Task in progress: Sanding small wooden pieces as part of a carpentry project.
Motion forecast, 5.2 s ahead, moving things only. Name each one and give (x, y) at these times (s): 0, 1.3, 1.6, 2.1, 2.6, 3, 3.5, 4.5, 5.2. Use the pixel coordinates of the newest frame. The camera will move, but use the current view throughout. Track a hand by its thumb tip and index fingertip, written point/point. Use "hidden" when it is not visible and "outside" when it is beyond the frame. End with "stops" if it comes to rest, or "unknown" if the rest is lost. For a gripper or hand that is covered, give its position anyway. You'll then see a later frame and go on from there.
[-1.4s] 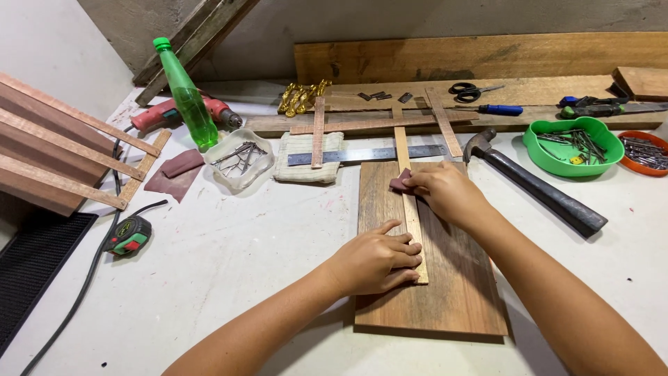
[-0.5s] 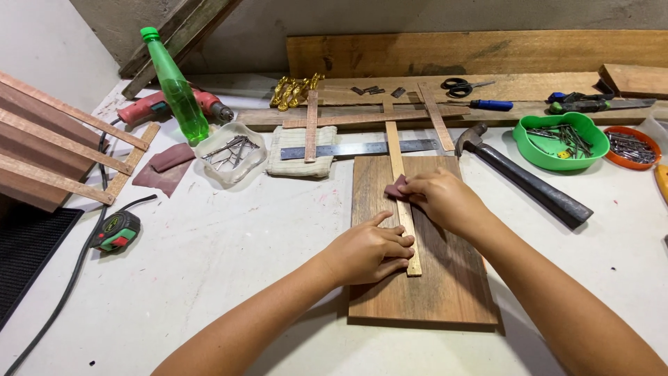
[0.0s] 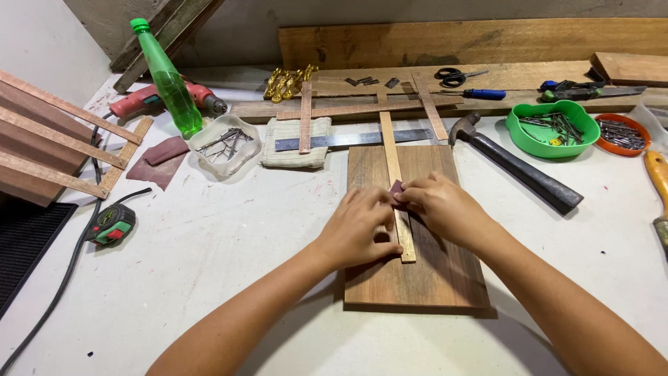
rolled maroon sandpaper: (397, 192) (403, 233) (408, 229) (287, 177) (205, 180) (203, 187) stops
pale flat wooden strip: (397, 184) (397, 188) (394, 188) (395, 170) (395, 170) (395, 170) (395, 170) (422, 204) (430, 209)
left hand: (401, 254)/(386, 231) (408, 261)/(410, 207) (406, 253)/(400, 213) (278, 195)/(273, 179) (198, 196)/(194, 178) (204, 201)/(194, 176) (288, 206)/(288, 186) (408, 216)/(410, 200) (407, 214)/(410, 204)
right hand: (406, 206)/(400, 195) (423, 252)/(399, 239) (418, 243)/(409, 211) (293, 189)/(284, 174) (213, 182)/(195, 168) (217, 188)/(200, 175) (298, 191)/(290, 181) (422, 216)/(424, 187) (441, 212)/(440, 203)

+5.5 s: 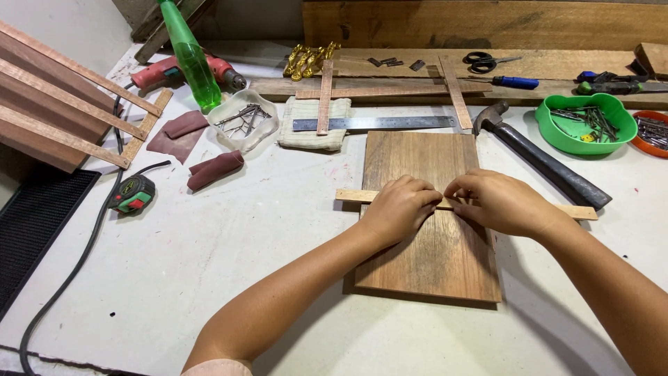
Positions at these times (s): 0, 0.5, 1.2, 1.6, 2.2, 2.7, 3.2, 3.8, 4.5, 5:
pale flat wooden strip: (459, 204) (446, 202) (446, 202) (446, 202) (446, 202) (446, 202) (446, 202) (487, 204) (493, 209) (490, 204)
steel ruler: (374, 123) (374, 123) (380, 120) (381, 117) (398, 135) (428, 172) (448, 190) (466, 194) (468, 204) (469, 201)
left hand: (435, 210)/(438, 198) (407, 158)/(411, 142) (380, 124)/(379, 114) (377, 110)/(382, 103) (397, 141)/(401, 125) (412, 182)/(419, 158) (347, 169)/(356, 158) (367, 185)/(369, 185) (365, 199)/(369, 191) (362, 197)/(370, 186)
right hand: (452, 206)/(451, 195) (421, 165)/(421, 147) (388, 127)/(386, 115) (392, 120)/(385, 107) (403, 143)/(401, 136) (428, 184)/(420, 166) (427, 205)/(422, 182) (448, 209)/(444, 187) (421, 219)/(419, 193) (405, 215)/(399, 193)

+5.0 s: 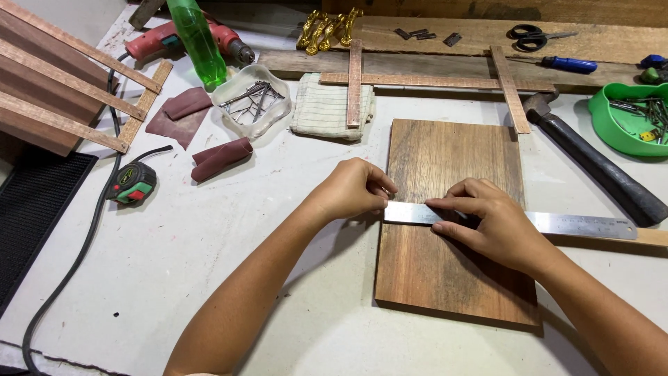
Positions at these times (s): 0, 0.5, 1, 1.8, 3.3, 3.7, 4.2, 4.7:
steel ruler: (509, 220) (508, 221) (509, 221) (512, 231) (497, 237) (497, 237) (497, 237) (509, 231)
orange pencil: hidden hidden hidden hidden (536, 205) (535, 204) (574, 134) (475, 193)
left hand: (382, 205)/(392, 192) (378, 204)/(390, 198) (384, 206)/(395, 196) (406, 233)/(408, 208) (518, 197)/(525, 189) (517, 198)/(523, 191) (464, 186)/(481, 183) (405, 247)/(408, 220)
right hand: (431, 230)/(424, 202) (435, 231)/(432, 208) (432, 232)/(434, 208) (435, 240)/(432, 215) (537, 193)/(545, 181) (548, 206)/(532, 194) (580, 148)/(580, 128) (444, 211)/(437, 198)

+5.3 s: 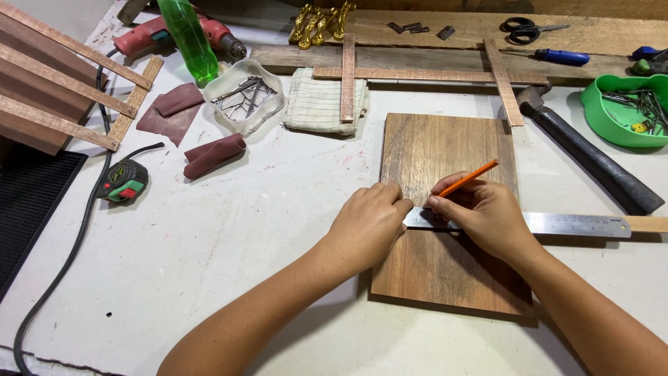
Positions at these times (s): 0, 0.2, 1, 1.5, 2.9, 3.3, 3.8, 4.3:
steel ruler: (505, 221) (504, 222) (498, 205) (499, 209) (505, 214) stops
orange pencil: (462, 182) (459, 180) (460, 161) (470, 182) (451, 217) (451, 208) (466, 187) (463, 166)
left hand: (403, 227)/(406, 206) (388, 220)/(398, 207) (388, 204)/(402, 188) (390, 202)/(400, 191) (395, 214)/(415, 176) (392, 213)/(410, 196) (412, 215)/(407, 208) (397, 209)/(400, 209)
right hand: (435, 202)/(432, 196) (433, 203)/(430, 196) (435, 181)/(433, 171) (444, 186)/(445, 179) (450, 224)/(452, 199) (446, 226)/(449, 202) (451, 207)/(449, 193) (446, 173)/(440, 176)

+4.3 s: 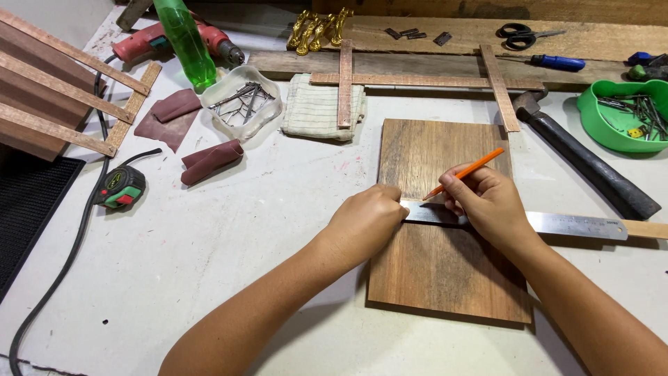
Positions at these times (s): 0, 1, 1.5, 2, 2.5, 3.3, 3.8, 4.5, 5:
steel ruler: (506, 219) (514, 224) (509, 213) (462, 230) (413, 223) (413, 230) (413, 232) (414, 233) (416, 237)
orange pencil: (463, 173) (476, 201) (491, 190) (471, 169) (446, 165) (463, 180) (464, 182) (469, 173) (486, 176)
left hand: (397, 216)/(400, 216) (394, 223)/(402, 203) (400, 228)/(411, 170) (422, 175)/(391, 116) (421, 211)/(428, 165) (421, 242)/(422, 183) (422, 243)/(423, 185) (423, 244)/(425, 185) (406, 198)/(412, 192)
right hand: (447, 180)/(441, 183) (450, 227)/(455, 201) (464, 219)/(467, 192) (433, 185)/(455, 176) (427, 174)/(434, 170) (435, 212)/(443, 187) (451, 180)/(451, 187) (457, 172)/(455, 177) (469, 178)/(462, 178)

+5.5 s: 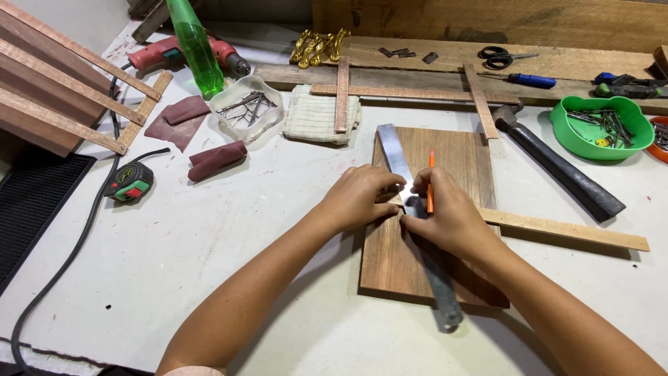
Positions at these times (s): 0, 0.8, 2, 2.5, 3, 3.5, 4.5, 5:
pale flat wooden strip: (507, 220) (467, 200) (497, 216) (493, 219) (485, 214) (461, 213) (470, 215) (470, 215)
steel ruler: (415, 219) (430, 195) (430, 168) stops
orange pencil: (430, 182) (425, 175) (451, 176) (440, 176) (465, 187) (441, 184) stops
left hand: (396, 212)/(403, 185) (372, 193)/(377, 192) (395, 208)/(401, 192) (406, 205)/(409, 190) (452, 200)/(451, 190) (610, 248)/(614, 242) outside outside
right hand: (400, 223)/(417, 188) (419, 205)/(417, 179) (432, 203)/(438, 178) (448, 200)/(430, 180) (482, 208)/(473, 181) (643, 266)/(652, 236) outside outside

